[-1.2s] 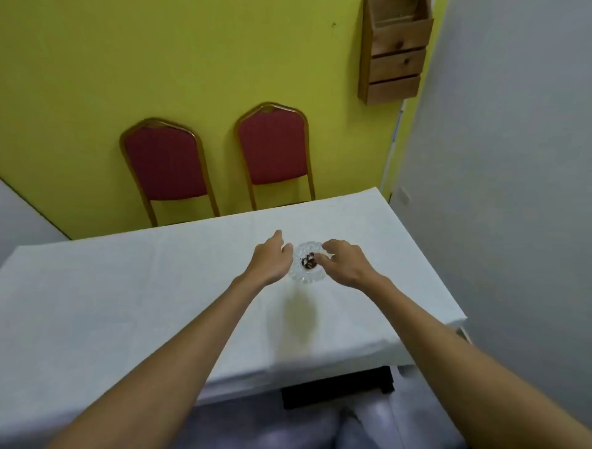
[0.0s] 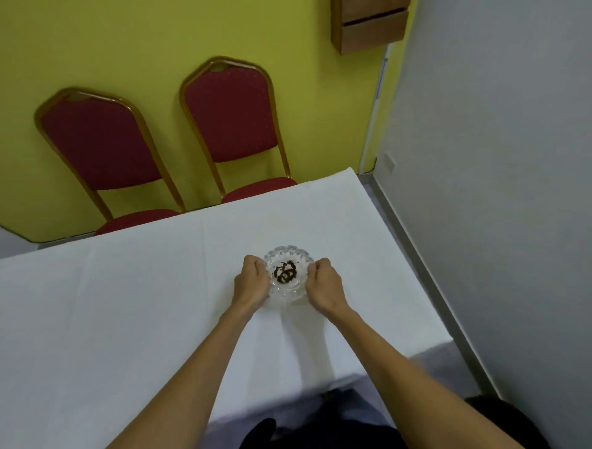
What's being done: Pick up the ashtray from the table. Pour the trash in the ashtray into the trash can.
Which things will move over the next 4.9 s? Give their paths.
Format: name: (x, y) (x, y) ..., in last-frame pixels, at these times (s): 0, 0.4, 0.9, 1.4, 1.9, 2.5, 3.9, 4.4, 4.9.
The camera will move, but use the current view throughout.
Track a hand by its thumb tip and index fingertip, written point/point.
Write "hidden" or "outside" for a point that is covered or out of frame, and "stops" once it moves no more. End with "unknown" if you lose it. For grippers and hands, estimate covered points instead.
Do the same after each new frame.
clear glass ashtray: (288, 273) (366, 325) outside outside outside (488, 444) (478, 432) stops
pile of dark brown trash bits: (285, 272) (365, 325) outside outside outside (488, 444) hidden hidden hidden
left hand: (257, 262)/(265, 269) (341, 293)/(336, 308) (538, 403)/(513, 416) outside outside (492, 425)/(480, 426) (476, 410)/(477, 392) stops
right hand: (313, 264)/(312, 274) (410, 321)/(400, 333) outside outside outside outside (490, 441)/(481, 440) stops

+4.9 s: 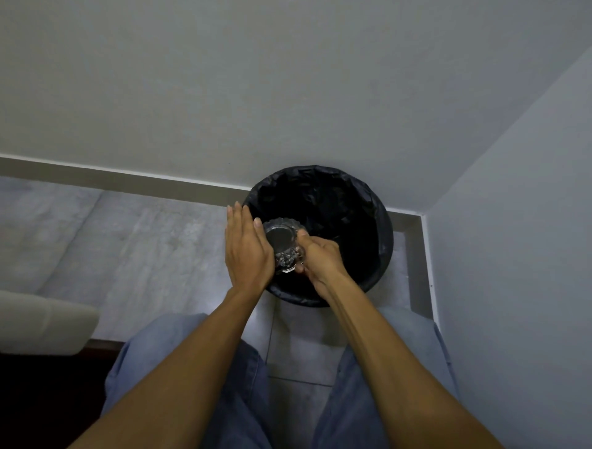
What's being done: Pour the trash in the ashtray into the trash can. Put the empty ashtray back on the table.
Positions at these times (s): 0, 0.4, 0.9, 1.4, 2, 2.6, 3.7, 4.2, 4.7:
clear glass ashtray: (282, 243) (282, 244) (286, 242) (293, 238) (286, 187) hidden hidden hidden hidden
left hand: (253, 221)/(240, 206) (253, 222)/(241, 205) (254, 221)/(242, 205) (264, 215)/(252, 197) (246, 179)/(264, 176) unknown
right hand: (300, 230)/(293, 245) (300, 231)/(292, 246) (304, 231)/(296, 244) (299, 226)/(297, 238) (323, 148)/(327, 156) unknown

